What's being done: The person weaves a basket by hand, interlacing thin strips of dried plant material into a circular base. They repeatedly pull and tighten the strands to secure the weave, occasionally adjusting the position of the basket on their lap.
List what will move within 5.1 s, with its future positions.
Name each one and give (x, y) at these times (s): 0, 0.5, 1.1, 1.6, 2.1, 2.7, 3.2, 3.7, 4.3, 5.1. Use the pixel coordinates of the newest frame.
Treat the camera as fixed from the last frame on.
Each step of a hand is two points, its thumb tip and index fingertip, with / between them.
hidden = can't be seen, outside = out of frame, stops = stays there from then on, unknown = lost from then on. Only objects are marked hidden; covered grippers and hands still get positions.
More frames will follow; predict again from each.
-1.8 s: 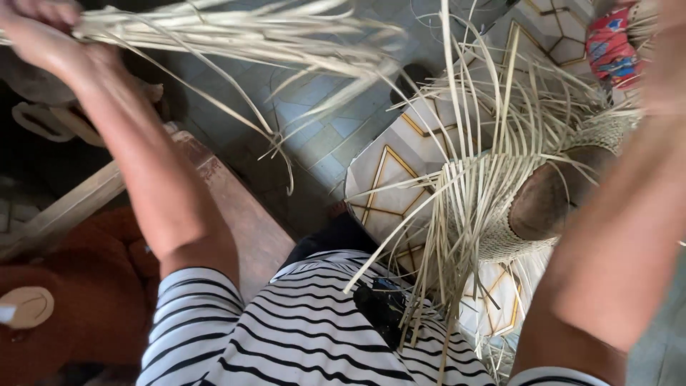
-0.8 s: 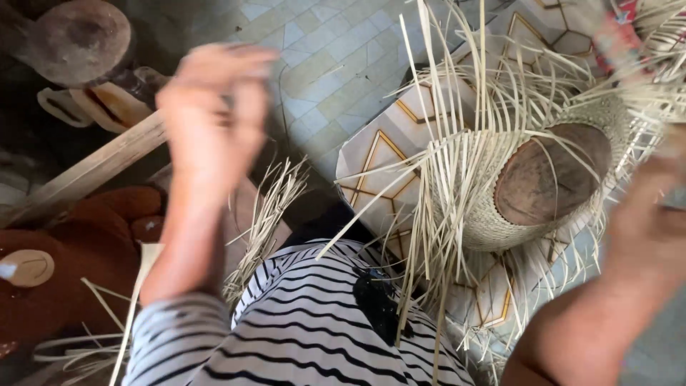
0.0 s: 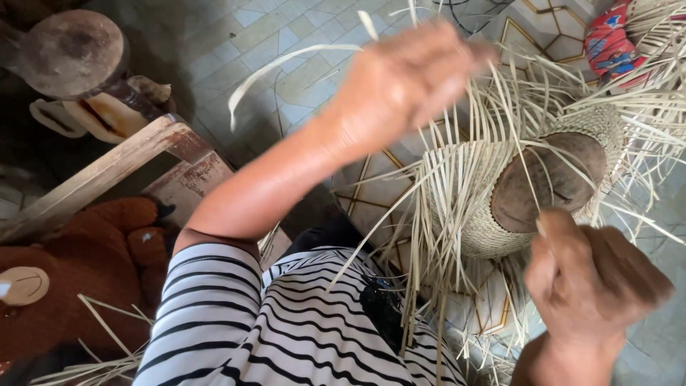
single thin straw strip: (512, 129) (523, 122) (539, 113) (491, 125) (512, 97) (510, 143) (507, 122) (540, 137) (543, 146) (557, 147)

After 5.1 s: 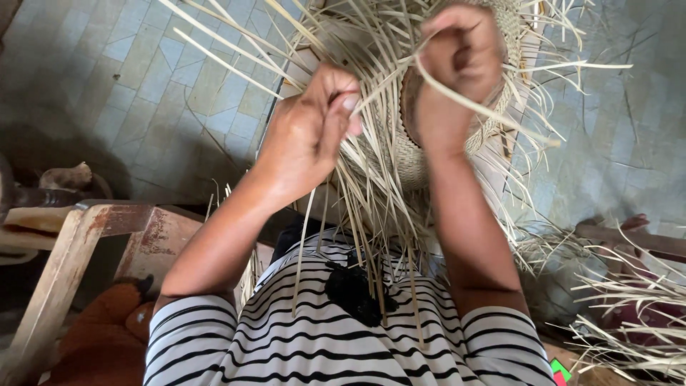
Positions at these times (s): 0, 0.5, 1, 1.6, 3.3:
single thin straw strip: (413, 62) (517, 53) (485, 47) (513, 158) (618, 161)
right hand: (430, 44)/(434, 32) outside (543, 31)/(521, 44) (535, 78)/(520, 96) (651, 166)/(653, 160)

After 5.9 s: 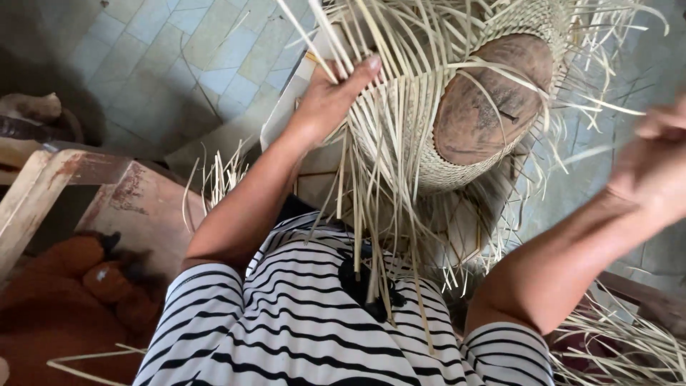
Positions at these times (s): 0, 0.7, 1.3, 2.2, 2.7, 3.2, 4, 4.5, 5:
single thin straw strip: hidden (385, 88) (385, 84) (415, 68) (417, 67) (419, 68) (349, 107) (351, 106) (354, 104)
partly woven basket on wooden mold: (466, 113) (429, 129) (432, 134) (441, 133) (446, 131) (446, 129) (458, 119) (459, 115) (463, 111)
left hand: (378, 67)/(371, 57) (357, 117)/(359, 112) (347, 112)/(349, 112) (354, 101)/(347, 108) (342, 108)/(350, 104) (344, 103)/(355, 96) (340, 116)/(340, 109) (343, 113)/(343, 106) (343, 109)/(352, 107)

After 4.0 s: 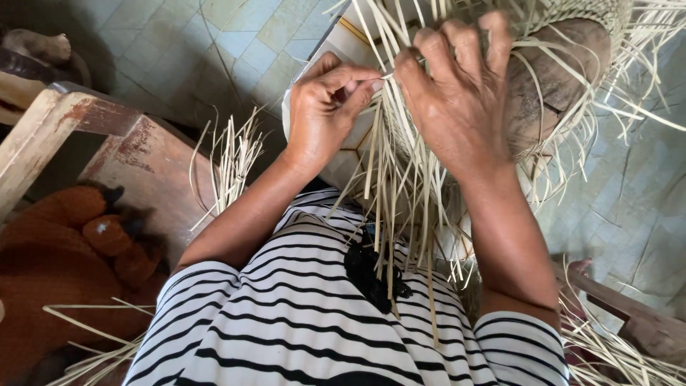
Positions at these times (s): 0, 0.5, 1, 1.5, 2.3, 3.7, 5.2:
single thin straw strip: (390, 77) (392, 76) (395, 75) (396, 77) (454, 54) (483, 46) hidden
partly woven basket on wooden mold: (509, 102) (511, 98) (514, 95) (515, 97) (504, 97) (511, 95) (532, 99)
left hand: (380, 85)/(381, 77) (382, 83)/(385, 75) (381, 80)/(393, 78) (384, 82)/(395, 77) (388, 78)/(390, 76) (390, 90)/(393, 74) (400, 80)/(395, 86)
right hand: (398, 60)/(413, 57) (407, 76)/(407, 75) (411, 75)/(411, 77) (413, 73)/(417, 76) (538, 44)/(554, 40) (396, 85)/(390, 84) (396, 47)/(394, 17)

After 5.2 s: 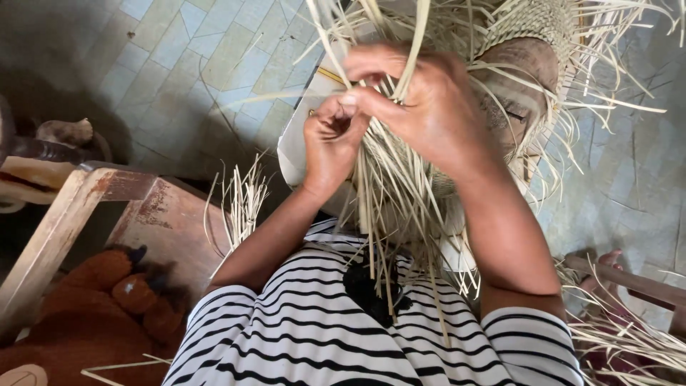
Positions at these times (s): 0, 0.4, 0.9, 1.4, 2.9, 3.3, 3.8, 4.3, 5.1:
partly woven basket on wooden mold: (482, 113) (475, 113) (478, 113) (477, 111) (479, 111) (471, 118) (471, 124) (472, 141) (474, 139)
left hand: (370, 113)/(366, 119) (379, 107)/(377, 98) (386, 105)/(382, 104) (373, 109)/(373, 111) (388, 98)/(385, 97) (383, 96)/(375, 115) (390, 95)/(395, 96) (384, 106)/(375, 102) (492, 270)/(490, 263)
right hand: (355, 90)/(347, 68) (388, 131)/(378, 124) (391, 130)/(383, 121) (370, 83)/(371, 84) (417, 96)/(424, 91) (387, 137)/(405, 135) (423, 196)/(411, 192) (481, 277)/(473, 274) (496, 273)/(489, 265)

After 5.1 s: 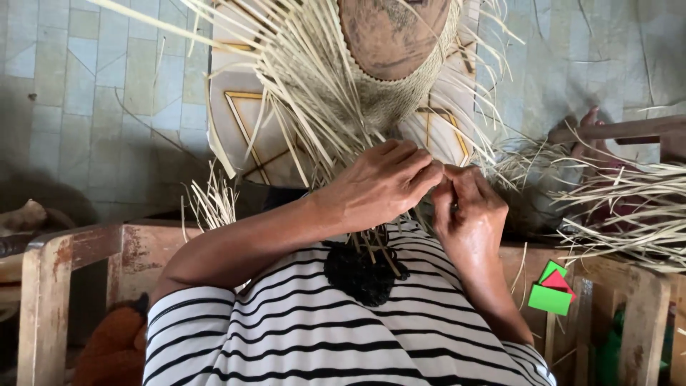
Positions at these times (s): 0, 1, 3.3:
left hand: (435, 176)/(432, 170) (434, 149)/(436, 146) (281, 224)/(286, 224)
right hand: (446, 177)/(438, 172) (466, 103)/(456, 130) (599, 93)/(617, 92)

